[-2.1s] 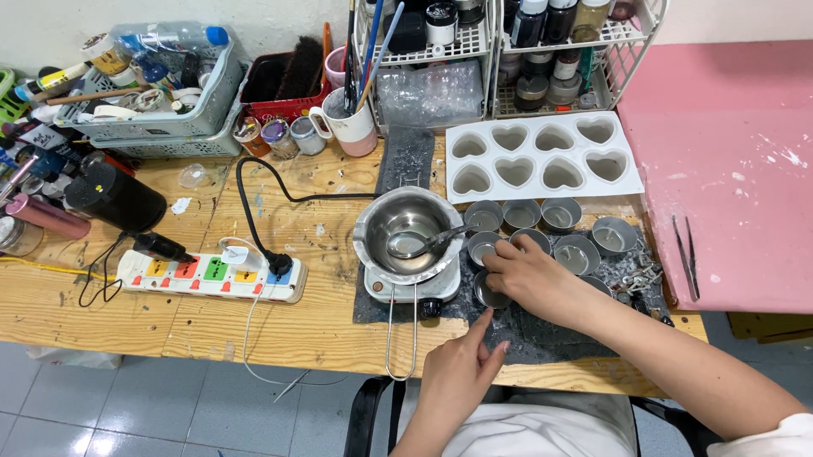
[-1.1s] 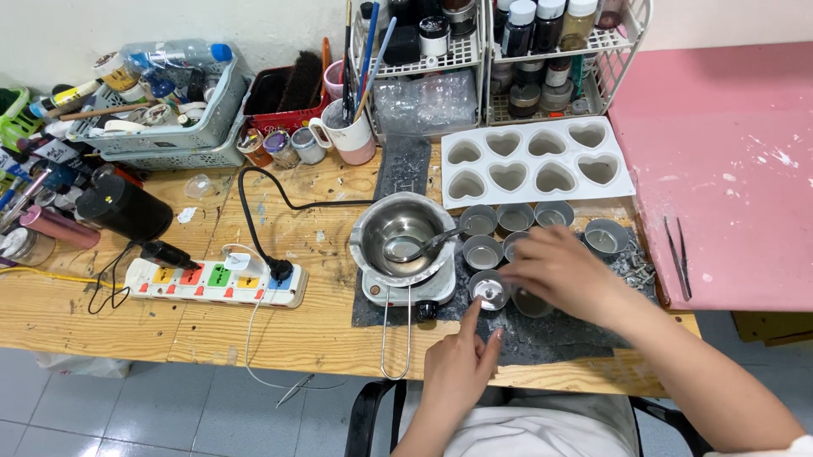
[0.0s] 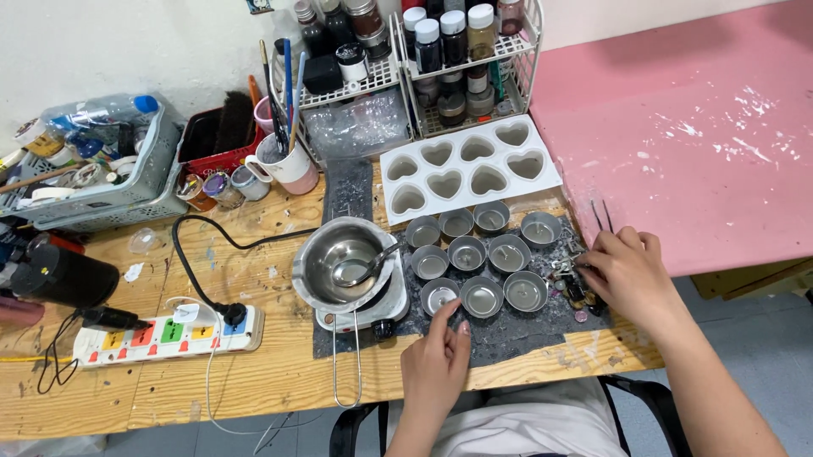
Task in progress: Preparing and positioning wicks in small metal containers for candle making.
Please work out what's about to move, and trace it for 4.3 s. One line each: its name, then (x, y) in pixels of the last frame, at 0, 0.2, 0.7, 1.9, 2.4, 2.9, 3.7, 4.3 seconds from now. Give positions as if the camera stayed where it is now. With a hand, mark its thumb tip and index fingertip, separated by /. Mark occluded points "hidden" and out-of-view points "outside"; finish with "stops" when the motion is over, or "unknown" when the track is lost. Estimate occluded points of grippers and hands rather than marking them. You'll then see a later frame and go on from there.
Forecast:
short candle wick with metal tab: hidden hidden (570, 264) (503, 294) (502, 303) (509, 301) (506, 301) (500, 296)
left hand: (466, 329)/(459, 303) (493, 336)/(494, 311) (532, 316)/(533, 293) (505, 304)/(499, 284) (500, 309)/(498, 293) (498, 308)/(495, 294) (503, 312)/(497, 291) (503, 315)/(492, 287)
right hand: (585, 279)/(582, 263) (588, 274)/(586, 258) (580, 274)/(580, 258) (524, 310)/(515, 287) (523, 312)/(510, 295) (525, 311)/(515, 293) (529, 308)/(519, 289) (526, 302)/(512, 283)

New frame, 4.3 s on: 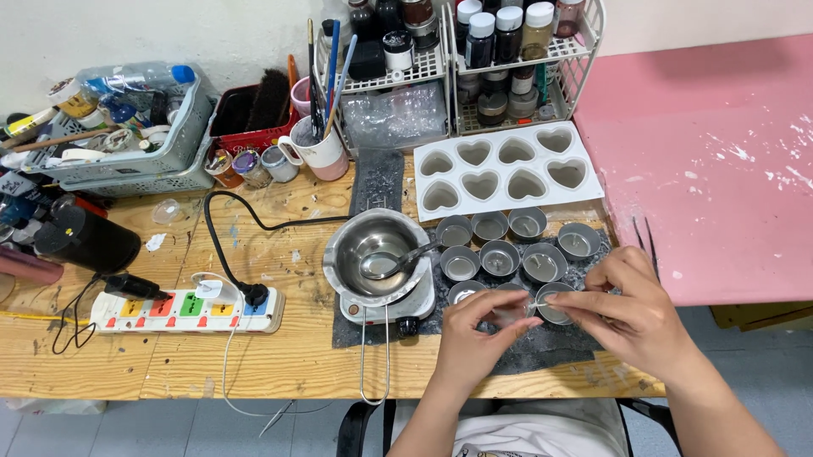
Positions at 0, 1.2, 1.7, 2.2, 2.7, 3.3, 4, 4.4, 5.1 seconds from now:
short candle wick with metal tab: (539, 305) hidden hidden hidden hidden (455, 232) stops
short candle wick with metal tab: hidden hidden hidden hidden hidden hidden hidden (605, 274) (575, 304)
left hand: (537, 323)/(527, 293) (504, 330)/(460, 290) (504, 331)/(461, 292) (505, 333)/(462, 295) (505, 333)/(463, 293) (506, 329)/(475, 288) (577, 316)/(575, 292) (581, 310)/(577, 280) (569, 311)/(574, 300)
right hand: (563, 313)/(553, 293) (461, 231)/(463, 229) (456, 232)/(462, 231) (460, 230)/(463, 231) (463, 230)/(464, 230) (530, 221)/(520, 207) (622, 289)/(624, 278) (620, 282)/(617, 273) (573, 297)/(576, 309)

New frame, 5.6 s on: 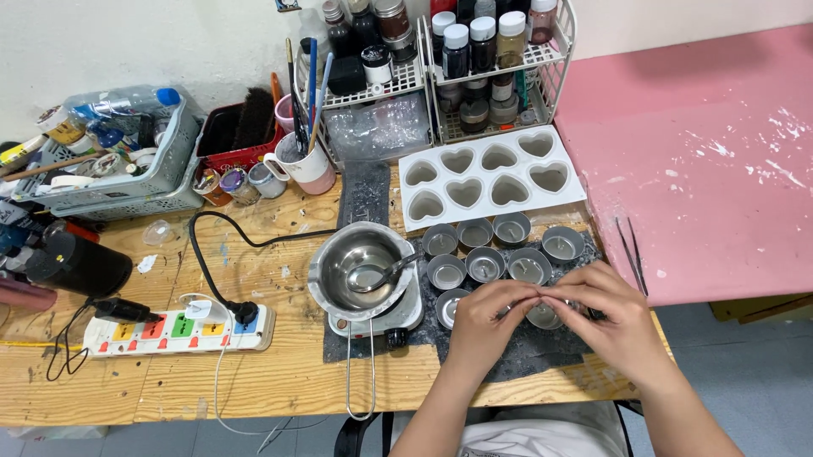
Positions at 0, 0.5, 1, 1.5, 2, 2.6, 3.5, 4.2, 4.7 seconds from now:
short candle wick with metal tab: (540, 294) (532, 290) (537, 294) (530, 291) (490, 238) hidden hidden (479, 236) (479, 236)
left hand: (536, 303)/(536, 289) (533, 300)/(529, 279) (529, 303)/(529, 288) (528, 303)/(525, 283) (521, 299)/(500, 268) (514, 301)/(495, 268) (514, 300)/(492, 268) (511, 300)/(492, 269) (512, 295)/(488, 260)
right hand: (552, 306)/(544, 283) (550, 299)/(549, 281) (552, 303)/(551, 286) (549, 298)/(544, 282) (517, 241)/(499, 227) (485, 233)/(484, 231) (485, 235)/(485, 234) (506, 231)/(493, 222) (618, 264)/(623, 250)

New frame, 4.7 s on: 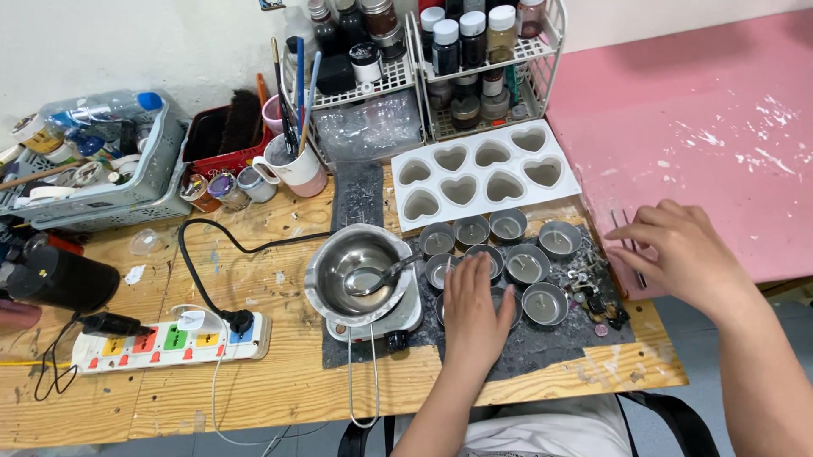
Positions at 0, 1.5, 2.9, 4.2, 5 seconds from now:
metal tweezers: (629, 248) (629, 248) (629, 248) (634, 238) (539, 274)
left hand: (509, 289)/(484, 255) (482, 253)/(474, 209) (494, 271)/(490, 265) (509, 256)/(506, 241) (533, 271)/(542, 257)
right hand: (613, 254)/(618, 241) (619, 271)/(621, 257) (533, 268)/(534, 258) (635, 258)/(653, 236) (571, 282)/(552, 271)

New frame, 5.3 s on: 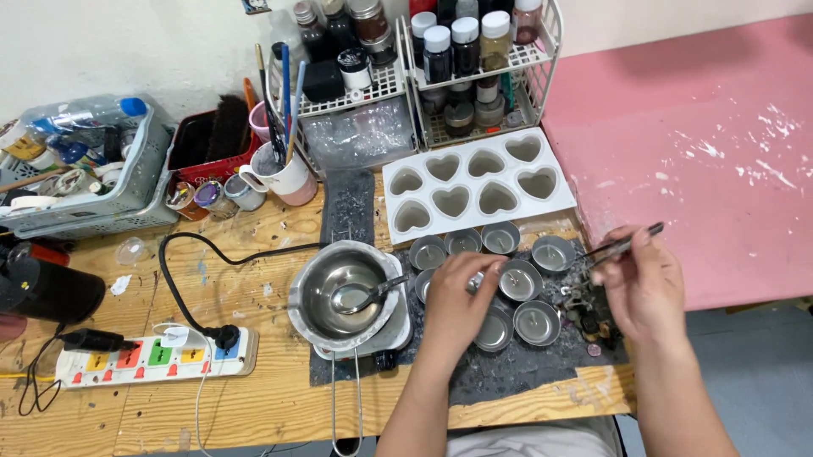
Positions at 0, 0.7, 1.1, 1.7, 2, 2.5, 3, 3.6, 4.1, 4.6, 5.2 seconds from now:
metal tweezers: (616, 246) (556, 275) (546, 277) (562, 281) (560, 283) (555, 281) (555, 279) (575, 272) (565, 271) stops
left hand: (499, 268)/(501, 260) (503, 274)/(502, 261) (507, 279)/(505, 266) (507, 292)/(517, 269) (511, 295)/(515, 275) stops
right hand: (630, 239)/(613, 239) (544, 270)/(555, 263) (535, 274)/(543, 264) (548, 275)/(556, 266) (548, 278)/(554, 268) (545, 278)/(551, 268) (544, 279)/(547, 269) (559, 276)/(562, 265) (558, 272)/(559, 265) stops

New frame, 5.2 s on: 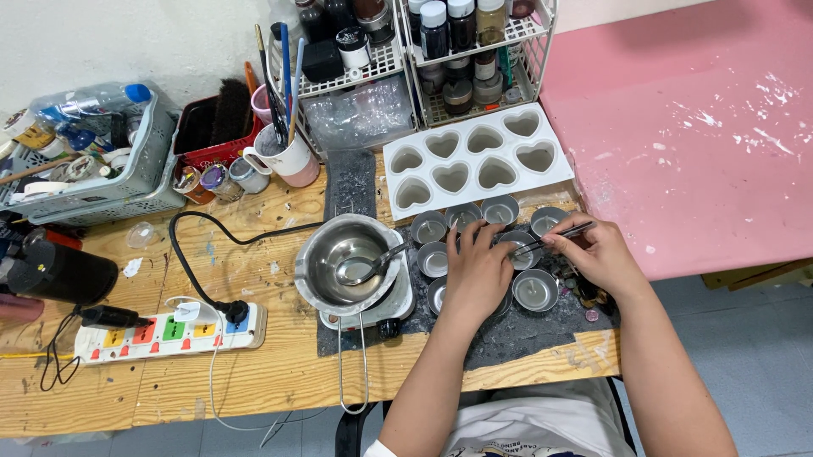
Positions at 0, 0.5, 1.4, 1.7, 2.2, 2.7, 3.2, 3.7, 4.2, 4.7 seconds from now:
metal tweezers: (556, 237) (556, 238) (556, 238) (560, 237) (561, 234) (573, 230) (578, 213) (542, 200) stops
left hand: (506, 260)/(512, 247) (501, 259)/(508, 246) (498, 255)/(503, 243) (496, 254)/(502, 241) (466, 255)/(473, 235) (478, 262)/(472, 247) (491, 239)/(490, 223) (497, 246)/(489, 224) stops
right hand: (550, 240)/(551, 236) (552, 238)/(553, 234) (552, 239)/(554, 238) (553, 238)/(555, 235) (554, 237)/(557, 232) (561, 235)/(562, 230) (574, 214)/(581, 205) (537, 213)/(536, 199) stops

